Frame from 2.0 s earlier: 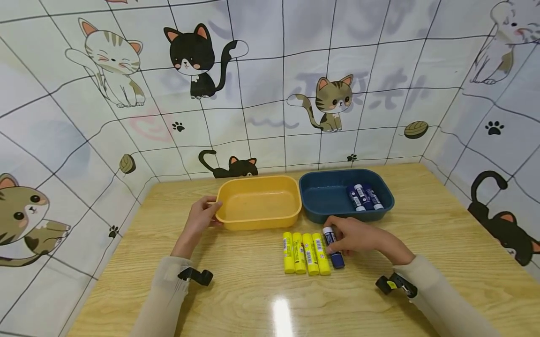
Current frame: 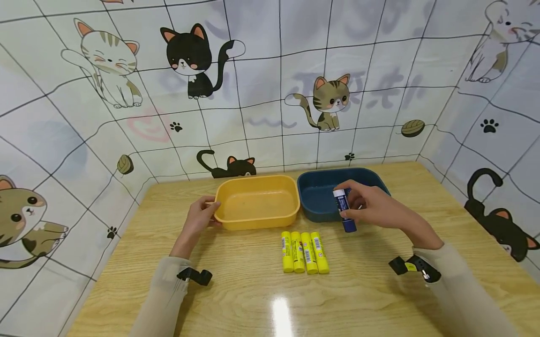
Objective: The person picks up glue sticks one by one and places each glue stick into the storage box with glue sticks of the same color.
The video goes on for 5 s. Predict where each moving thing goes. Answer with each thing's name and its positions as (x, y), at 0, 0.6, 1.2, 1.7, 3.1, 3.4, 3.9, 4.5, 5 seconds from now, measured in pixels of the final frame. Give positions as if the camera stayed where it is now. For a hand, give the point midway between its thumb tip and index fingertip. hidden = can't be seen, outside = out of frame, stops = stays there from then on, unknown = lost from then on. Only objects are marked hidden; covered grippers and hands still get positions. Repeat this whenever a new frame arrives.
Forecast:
blue glue stick: (344, 211) (345, 189) (344, 173) (341, 183) (343, 196) stops
right hand: (342, 204) (342, 180) (341, 169) (339, 178) (341, 189) (339, 189) (341, 183) (334, 193) (324, 228)

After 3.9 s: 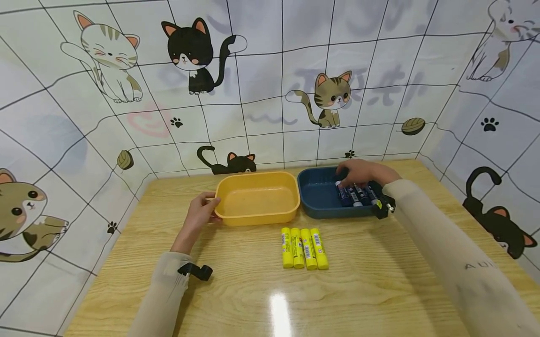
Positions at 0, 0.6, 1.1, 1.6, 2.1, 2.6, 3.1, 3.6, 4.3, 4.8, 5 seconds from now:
yellow glue stick: (319, 249) (319, 249) (319, 249) (319, 249) (319, 249) (320, 249) (323, 248) (323, 243) (322, 232) (309, 215) (305, 207)
right hand: (341, 180) (335, 190) (324, 225) (321, 231) (316, 237) (318, 241) (322, 242) (321, 237) (320, 225) (309, 208) (305, 199)

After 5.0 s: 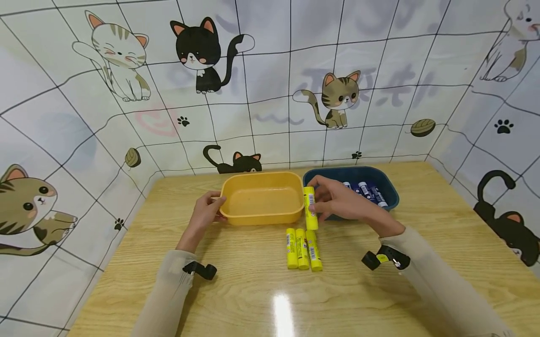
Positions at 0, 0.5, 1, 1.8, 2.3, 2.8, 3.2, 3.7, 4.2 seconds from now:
yellow glue stick: (310, 208) (301, 189) (290, 182) (288, 196) (290, 201) (291, 201) stops
right hand: (311, 200) (301, 181) (290, 176) (286, 187) (288, 192) (290, 192) (291, 194) (287, 186) (292, 190)

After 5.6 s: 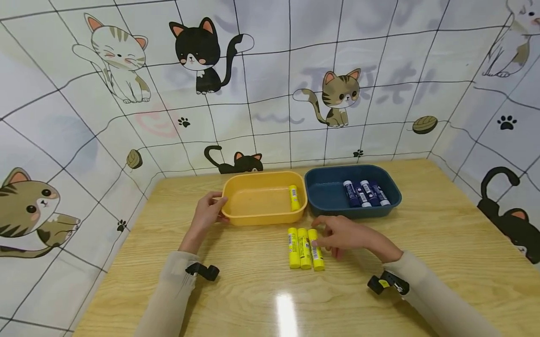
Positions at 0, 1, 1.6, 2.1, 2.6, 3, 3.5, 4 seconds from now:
yellow glue stick: (316, 249) (322, 249) (324, 249) (322, 244) (322, 237) (317, 225) (298, 202) (284, 178)
right hand: (315, 237) (320, 242) (319, 242) (317, 236) (318, 230) (313, 218) (295, 194) (282, 169)

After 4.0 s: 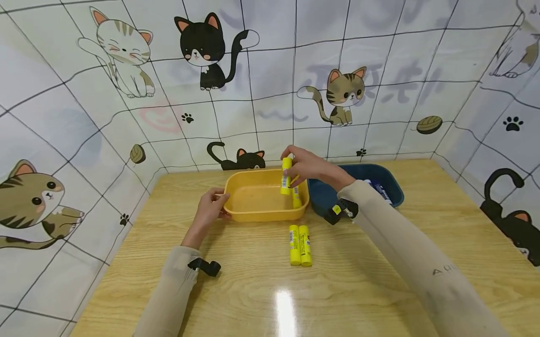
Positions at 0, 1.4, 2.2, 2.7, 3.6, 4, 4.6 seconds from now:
yellow glue stick: (287, 176) (289, 194) stops
right hand: (285, 167) (286, 186) (285, 190) (285, 185) (298, 205) (303, 224) (302, 232)

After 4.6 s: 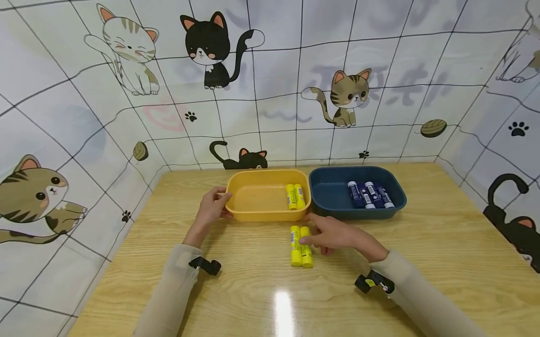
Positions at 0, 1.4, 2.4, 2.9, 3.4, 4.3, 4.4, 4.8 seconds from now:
yellow glue stick: (306, 247) (312, 244) (313, 231) (305, 217) (295, 193) (282, 169) (281, 170) (277, 176)
right hand: (303, 233) (307, 237) (310, 223) (303, 207) (294, 185) (281, 160) (279, 160) (275, 169)

